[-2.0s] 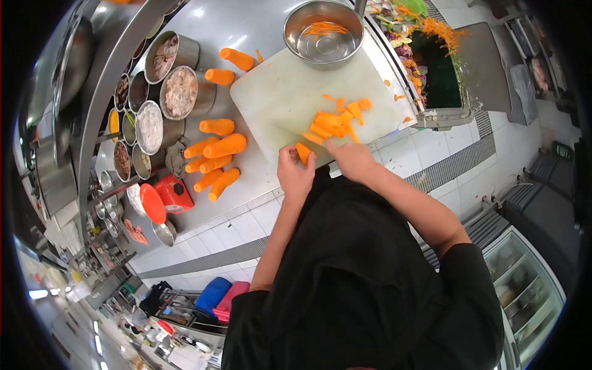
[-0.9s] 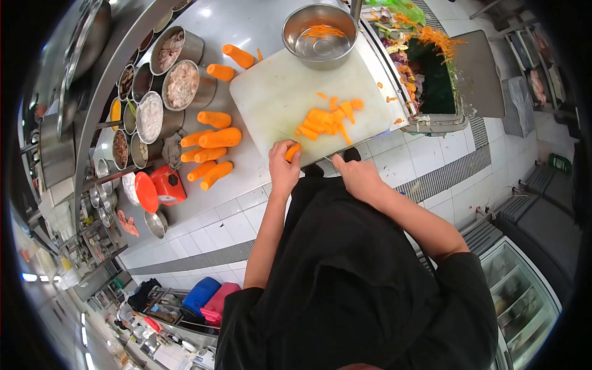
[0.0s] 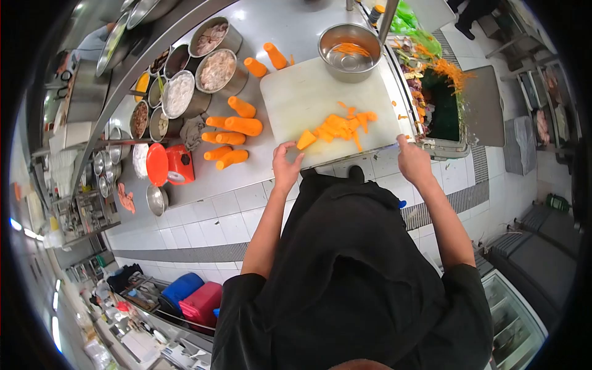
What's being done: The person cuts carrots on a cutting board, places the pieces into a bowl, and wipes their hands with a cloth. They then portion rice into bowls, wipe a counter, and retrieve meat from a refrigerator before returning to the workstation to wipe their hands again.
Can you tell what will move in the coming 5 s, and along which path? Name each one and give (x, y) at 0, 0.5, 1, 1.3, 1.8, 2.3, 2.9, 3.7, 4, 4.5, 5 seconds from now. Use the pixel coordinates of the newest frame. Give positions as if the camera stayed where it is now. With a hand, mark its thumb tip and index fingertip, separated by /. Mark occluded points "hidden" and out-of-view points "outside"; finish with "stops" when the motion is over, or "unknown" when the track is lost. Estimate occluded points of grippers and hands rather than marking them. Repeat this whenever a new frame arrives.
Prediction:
kitchen knife with yellowish handle: (400, 129) (359, 111) stops
cut carrot chunk: (305, 140) (302, 138) outside outside outside outside outside outside outside hidden hidden
white paper tissue: hidden hidden hidden hidden hidden (58, 138) (201, 179) (192, 336) outside outside outside
left hand: (301, 153)/(293, 145) (306, 142)/(299, 131) outside outside (47, 151)/(41, 152) (47, 145)/(45, 147) (181, 194)/(176, 196) (198, 207)/(184, 187) (220, 198)/(210, 179) (238, 188)/(234, 165) (245, 188)/(246, 164)
right hand: (404, 150)/(402, 140) (376, 131)/(374, 122) (374, 158)/(380, 153) (367, 170)/(373, 170) (371, 170)/(372, 160) (363, 173)/(364, 160) (240, 194)/(229, 168) outside outside outside outside

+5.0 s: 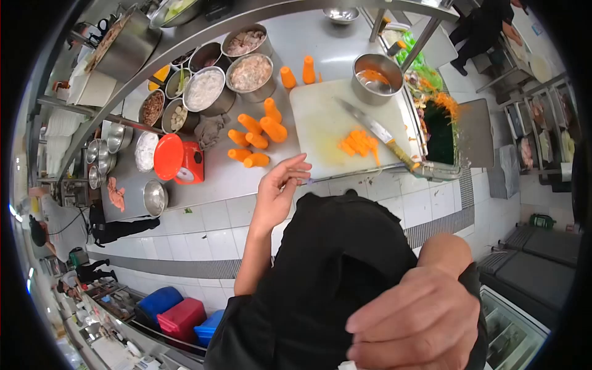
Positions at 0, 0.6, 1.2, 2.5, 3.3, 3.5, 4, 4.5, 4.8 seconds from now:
white paper tissue: (348, 365) (365, 354) hidden hidden hidden hidden hidden hidden hidden
left hand: (297, 179)/(304, 154) (300, 177)/(308, 155) (307, 168)/(318, 151) (365, 152)/(362, 132) (362, 146)/(363, 133) (360, 150)/(362, 135) (362, 149)/(363, 136) (358, 150)/(356, 139) (347, 150)/(351, 142)
right hand: outside/(396, 367) outside (431, 348)/(444, 316) (380, 139)/(382, 134) (377, 146)/(377, 140) (370, 149)/(369, 145) (383, 137)/(375, 128) (373, 138)/(369, 135) (372, 142)/(370, 138)

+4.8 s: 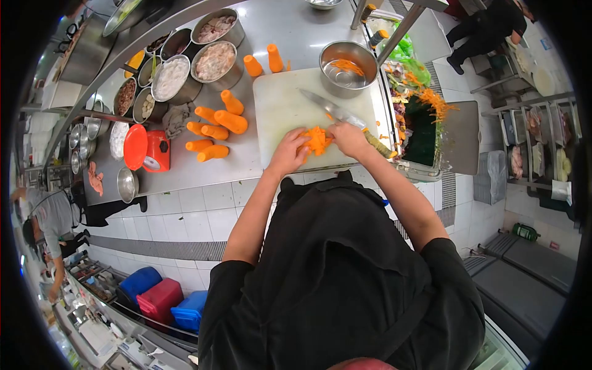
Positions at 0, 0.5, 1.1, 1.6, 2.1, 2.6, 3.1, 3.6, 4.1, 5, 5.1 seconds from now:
kitchen knife with yellowish handle: (346, 117) (346, 117) (346, 117) (346, 117) (357, 133) (366, 163) (377, 162) (378, 160) (362, 165) (366, 147) (350, 145)
pile of carrot slices: (316, 140) (301, 143) (317, 141) (318, 141) (319, 139) (317, 138) (306, 142) (306, 142) (309, 141) stops
left hand: (304, 146)/(310, 137) (298, 160)/(296, 144) (310, 141)/(316, 136) (322, 152)/(318, 127) (324, 145)/(324, 127) (324, 149)/(323, 131) (344, 164)/(347, 156) (335, 151)/(337, 149) (295, 143)/(296, 142) (316, 145)/(314, 128) (307, 149)/(305, 134)
right hand: (334, 138)/(333, 134) (310, 144)/(311, 137) (328, 132)/(323, 125) (337, 133)/(331, 122) (367, 151)/(370, 139) (375, 189)/(382, 182) (387, 188)/(394, 181) (391, 185)/(397, 178) (378, 187)/(383, 179) (381, 176)/(389, 171) (362, 171)/(369, 165)

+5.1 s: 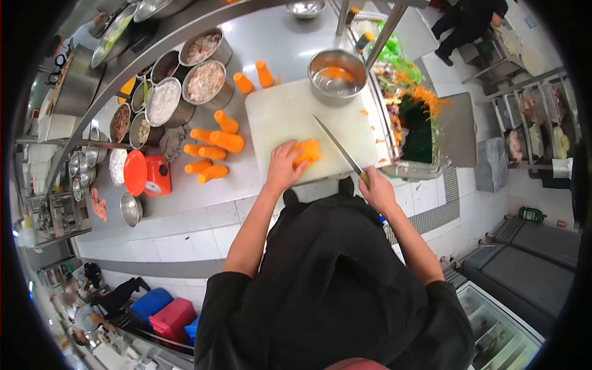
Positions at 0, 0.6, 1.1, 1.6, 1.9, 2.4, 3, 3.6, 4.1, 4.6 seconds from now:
kitchen knife with yellowish handle: (346, 154) (317, 144) (311, 139) (307, 136) (309, 138) (307, 136) (305, 137) (304, 138) stops
right hand: (361, 178)/(368, 171) (333, 165)/(337, 158) (330, 158)/(330, 154) (328, 154)/(329, 151) (327, 156)/(328, 152) (326, 153)/(327, 150) (326, 158)/(326, 153) (323, 159)/(324, 154) stops

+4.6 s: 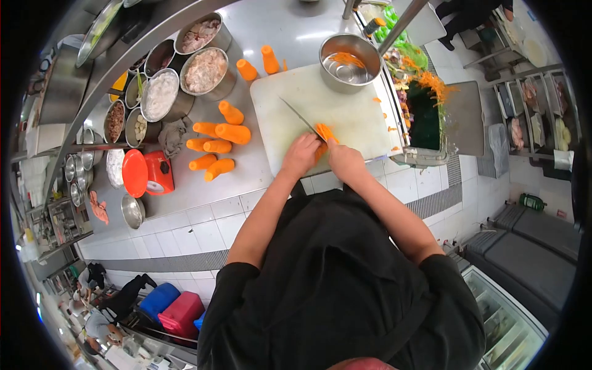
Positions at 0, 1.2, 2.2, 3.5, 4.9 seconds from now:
pile of carrot slices: (324, 139) (321, 140) (319, 141) (313, 145) (318, 142)
left hand: (318, 145)/(320, 140) (309, 150)/(314, 144) (306, 147)/(310, 142) (302, 161)/(297, 148) (300, 152)/(307, 145)

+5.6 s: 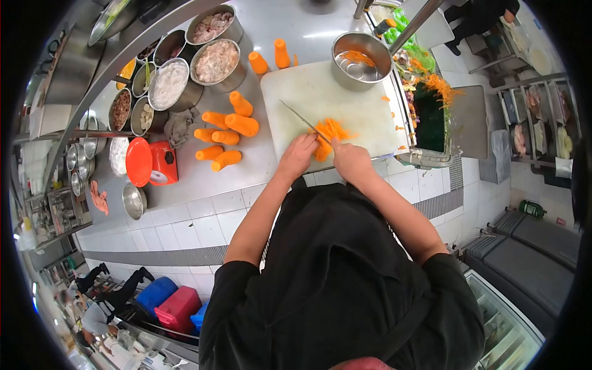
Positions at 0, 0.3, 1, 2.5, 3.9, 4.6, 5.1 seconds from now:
right hand: (340, 152)/(339, 147) (338, 149)/(338, 146) (335, 152)/(336, 149) (336, 151)/(336, 144) (337, 149)/(338, 143) (336, 151)/(337, 145) (327, 155)/(333, 147)

